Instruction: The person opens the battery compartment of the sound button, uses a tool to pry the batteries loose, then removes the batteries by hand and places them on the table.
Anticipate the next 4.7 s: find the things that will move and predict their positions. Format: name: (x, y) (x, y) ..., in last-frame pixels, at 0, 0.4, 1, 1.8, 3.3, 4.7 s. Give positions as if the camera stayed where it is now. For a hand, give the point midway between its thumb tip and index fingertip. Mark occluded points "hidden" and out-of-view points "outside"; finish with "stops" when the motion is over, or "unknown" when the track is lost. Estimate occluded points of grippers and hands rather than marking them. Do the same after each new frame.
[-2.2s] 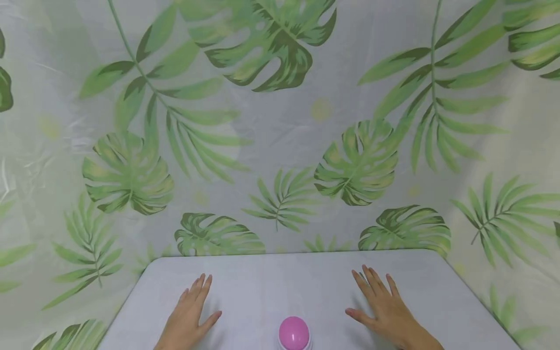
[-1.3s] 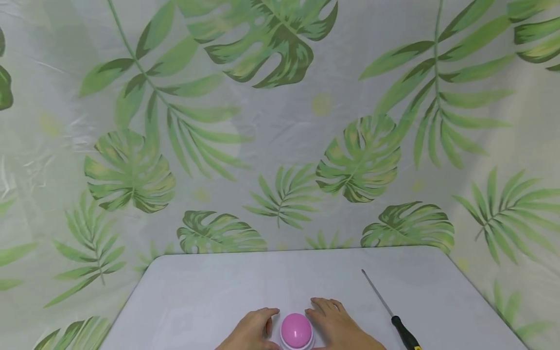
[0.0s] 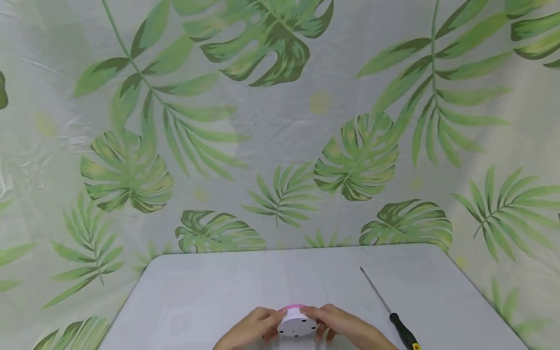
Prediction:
left hand: (287, 319) (287, 318) (289, 328) (287, 309) (296, 313) (297, 309)

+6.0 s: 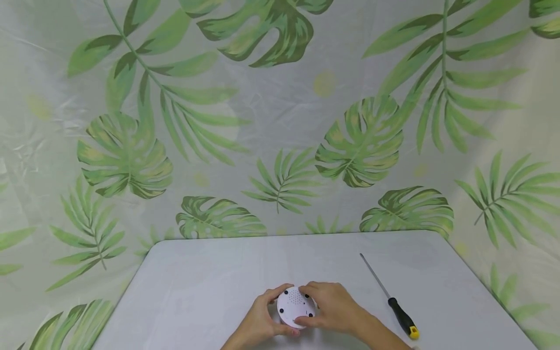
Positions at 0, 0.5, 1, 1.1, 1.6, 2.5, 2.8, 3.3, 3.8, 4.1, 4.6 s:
white battery cover: (291, 313) (289, 314) (290, 314) (290, 315) (291, 314) (293, 306) (294, 305) (299, 305) (347, 265) (352, 261) (351, 261)
right hand: (300, 304) (293, 306) (295, 309) (296, 309) (297, 311) (300, 310) (304, 308) (307, 309) (353, 264) (361, 263) (361, 267)

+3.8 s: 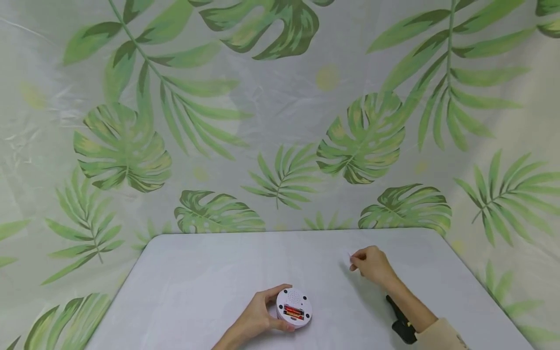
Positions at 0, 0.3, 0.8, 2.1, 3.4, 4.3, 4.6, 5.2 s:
black and yellow screwdriver: (389, 298) (389, 298) (389, 298) (397, 277) (349, 284) (342, 275) (354, 283) (360, 292)
right hand: (352, 260) (360, 260) (359, 264) (404, 286) (357, 283) (350, 272) (365, 278) (373, 288)

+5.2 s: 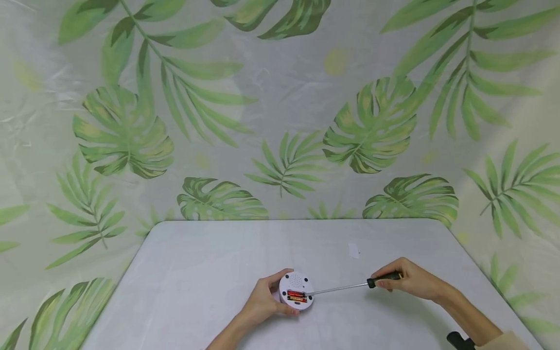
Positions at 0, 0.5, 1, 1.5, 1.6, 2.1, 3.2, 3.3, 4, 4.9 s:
black and yellow screwdriver: (364, 284) (365, 290) (365, 286) (370, 284) (368, 284) (363, 282) (353, 279) (357, 279) (365, 290) (367, 292)
right hand: (377, 280) (379, 285) (380, 282) (383, 279) (380, 280) (374, 277) (362, 280) (365, 278) (378, 285) unknown

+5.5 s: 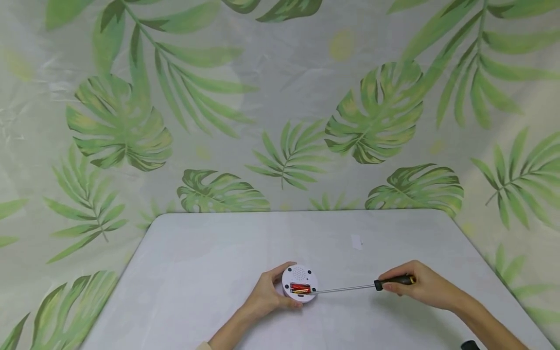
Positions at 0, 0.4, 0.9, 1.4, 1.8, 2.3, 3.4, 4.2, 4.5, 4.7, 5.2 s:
black and yellow screwdriver: (371, 286) (397, 259) (417, 240) (416, 247) (417, 257) stops
right hand: (385, 281) (412, 261) (429, 247) (428, 257) (428, 266) (426, 267) (315, 290) (316, 278) (315, 280) (314, 279) (310, 272)

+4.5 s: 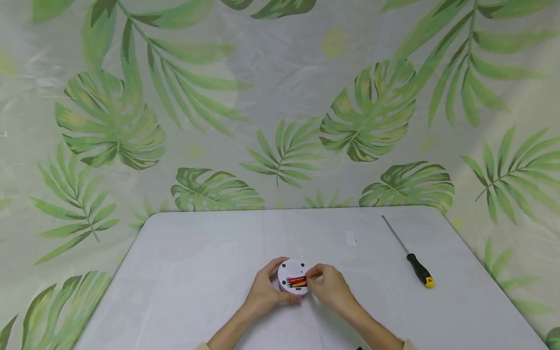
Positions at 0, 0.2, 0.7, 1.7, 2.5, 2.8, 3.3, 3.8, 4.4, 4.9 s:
red battery: (297, 279) (297, 279) (297, 277) (390, 225) (412, 228) stops
right hand: (311, 277) (309, 276) (306, 269) (394, 225) (417, 229) (417, 235) (418, 234) (361, 229) (306, 279) (304, 283)

